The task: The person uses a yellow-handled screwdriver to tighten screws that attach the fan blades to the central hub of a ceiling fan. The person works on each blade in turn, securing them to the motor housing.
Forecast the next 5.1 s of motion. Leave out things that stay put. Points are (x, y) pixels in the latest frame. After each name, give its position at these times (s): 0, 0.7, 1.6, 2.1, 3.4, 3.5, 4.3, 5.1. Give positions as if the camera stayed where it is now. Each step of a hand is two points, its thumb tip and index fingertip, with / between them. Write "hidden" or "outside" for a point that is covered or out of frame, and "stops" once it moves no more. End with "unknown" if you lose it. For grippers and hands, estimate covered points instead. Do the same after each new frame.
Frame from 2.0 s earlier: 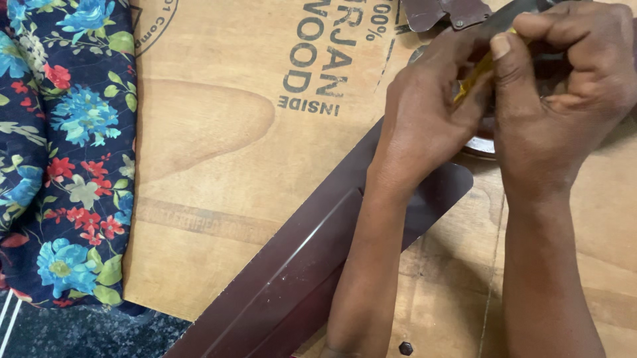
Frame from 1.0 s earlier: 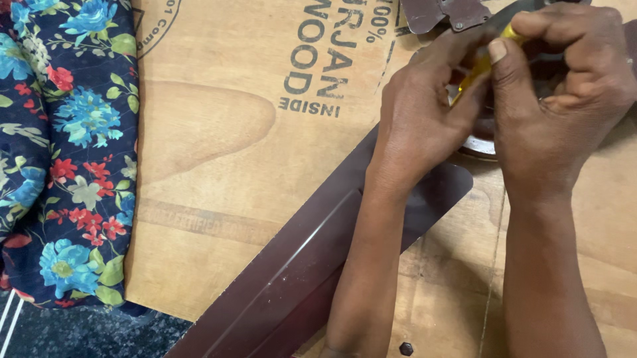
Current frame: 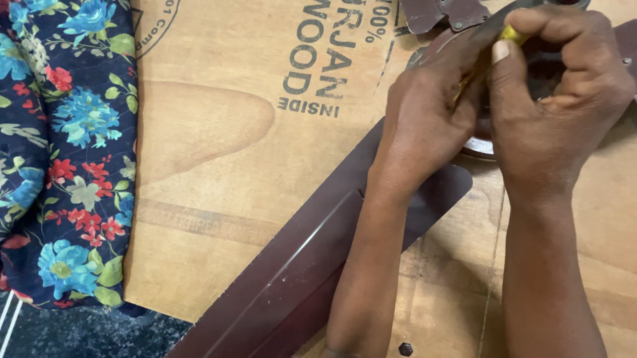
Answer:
yellow-handled screwdriver: (476, 70) (479, 69) (474, 68) (491, 72) (451, 152) (450, 150) (463, 160) (466, 159)
left hand: (485, 76)/(494, 27) (486, 75)/(485, 34) (483, 74)/(472, 39) (483, 78)/(486, 26) (436, 113)/(438, 101) (435, 109)/(438, 98) (437, 117)/(439, 97) (435, 117)/(444, 83)
right hand: (509, 62)/(514, 52) (505, 68)/(524, 57) (491, 66)/(508, 48) (520, 59)/(525, 39) (476, 74)/(459, 55) (468, 79)/(458, 58) (476, 78)/(461, 66) (481, 78)/(464, 65)

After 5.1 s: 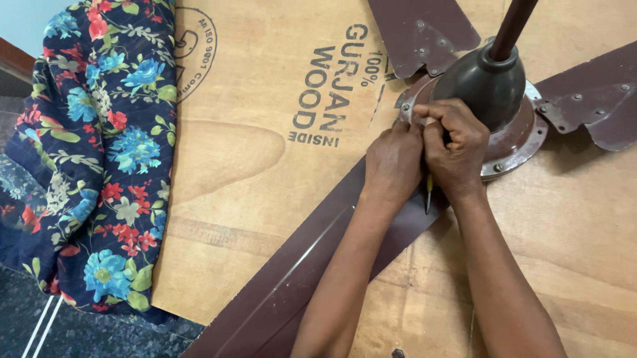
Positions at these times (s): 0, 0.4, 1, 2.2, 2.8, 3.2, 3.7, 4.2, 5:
yellow-handled screwdriver: (430, 179) (427, 179) (427, 179) (423, 175) (471, 121) (451, 124) (444, 127) (435, 131) (440, 135)
left hand: (410, 147)/(415, 121) (408, 147)/(412, 114) (408, 150)/(415, 124) (392, 136)/(391, 136) (432, 155)/(412, 123) (449, 173)/(414, 127) (451, 183)/(415, 124) stops
right hand: (435, 116)/(420, 108) (433, 118)/(420, 107) (434, 120)/(419, 108) (423, 115)/(414, 106) (484, 90)/(496, 79) (448, 104)/(459, 80) (442, 111)/(454, 86) (432, 119)/(438, 97) (436, 116)/(447, 97)

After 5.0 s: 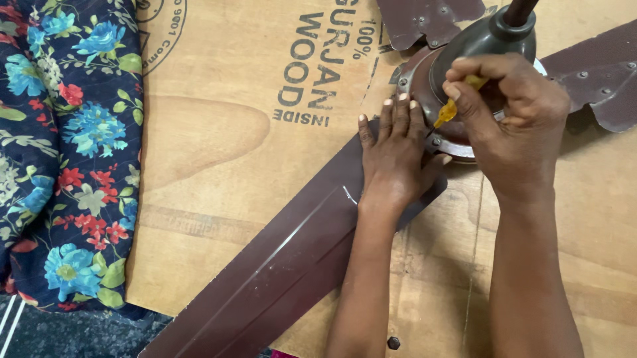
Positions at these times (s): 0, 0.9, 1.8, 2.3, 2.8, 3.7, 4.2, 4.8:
yellow-handled screwdriver: (450, 107) (449, 91) (446, 93) (444, 95) (446, 90) (443, 101) (441, 105) (434, 101)
left hand: (447, 158)/(412, 97) (456, 94)/(450, 63) (427, 114)/(433, 70) (436, 121)/(426, 83) (446, 111)/(437, 64) (451, 102)/(448, 70) (462, 101)/(448, 78) (442, 108)/(439, 59)
right hand: (447, 85)/(460, 63) (456, 84)/(461, 55) (453, 75)/(459, 58) (443, 77)/(468, 63) (459, 81)/(460, 54) (446, 85)/(471, 55) (445, 87)/(459, 66) (443, 88)/(456, 61)

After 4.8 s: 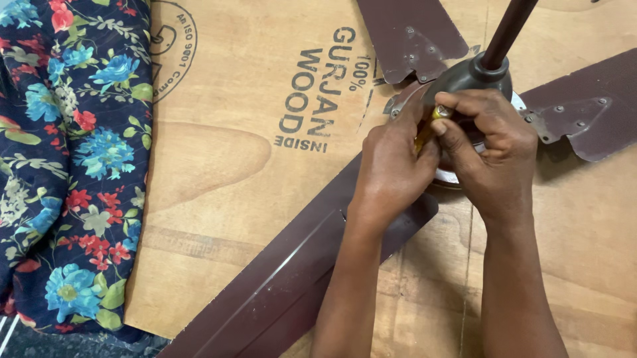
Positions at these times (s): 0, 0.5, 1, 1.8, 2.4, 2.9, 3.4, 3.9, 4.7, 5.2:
yellow-handled screwdriver: (425, 133) (421, 137) (424, 136) (417, 132) (417, 137) (425, 134) (454, 126) (451, 129) (447, 119) (439, 129)
left hand: (432, 140)/(428, 97) (405, 130)/(408, 105) (373, 137)/(371, 144) (402, 132)/(405, 163) (386, 141)/(385, 138) (381, 142)/(381, 137) (415, 159)/(425, 149) (418, 163)/(423, 152) (440, 92)/(449, 84) (477, 100)/(464, 103)
right hand: (433, 122)/(443, 101) (422, 123)/(437, 99) (422, 129)/(434, 101) (419, 126)/(427, 100) (419, 130)/(426, 102) (426, 128)/(435, 99) (459, 115)/(477, 94) (452, 115)/(469, 94) (447, 121)/(459, 94) (438, 118)/(458, 108)

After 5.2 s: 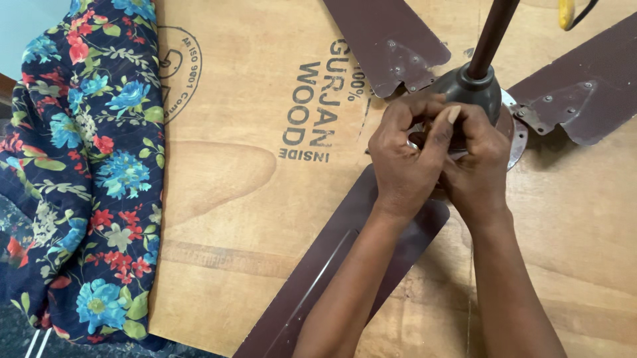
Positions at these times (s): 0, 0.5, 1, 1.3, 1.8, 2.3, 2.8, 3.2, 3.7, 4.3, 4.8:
yellow-handled screwdriver: (423, 139) (422, 146) (422, 138) (433, 122) (450, 120) (450, 132) (456, 132) (457, 133) (458, 136) stops
left hand: (454, 111)/(443, 114) (439, 117)/(443, 102) (441, 118)/(447, 96) (443, 118)/(445, 99) (452, 113)/(452, 97) (449, 124)/(451, 98) (464, 126)/(460, 101) (463, 129)/(461, 102) (466, 129)/(465, 100) (473, 131)/(470, 103) (475, 135)/(470, 107)
right hand: (422, 128)/(440, 118) (431, 135)/(431, 122) (435, 138)/(431, 119) (430, 127)/(434, 118) (444, 130)/(448, 117) (441, 138)/(443, 117) (450, 141)/(451, 136) (455, 149)/(454, 139) (455, 149)/(452, 139) (457, 149)/(455, 141) (458, 148)/(454, 144)

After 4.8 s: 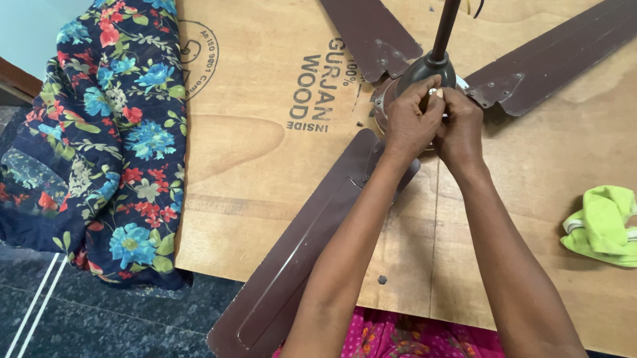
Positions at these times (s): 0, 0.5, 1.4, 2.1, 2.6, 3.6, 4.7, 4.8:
right hand: (429, 105)/(426, 102) (429, 104)/(428, 105) (427, 102)/(433, 100) (427, 99)/(432, 98) (428, 98)/(430, 94) (431, 96)/(440, 69) (430, 95)/(440, 76) (431, 94)/(438, 80)

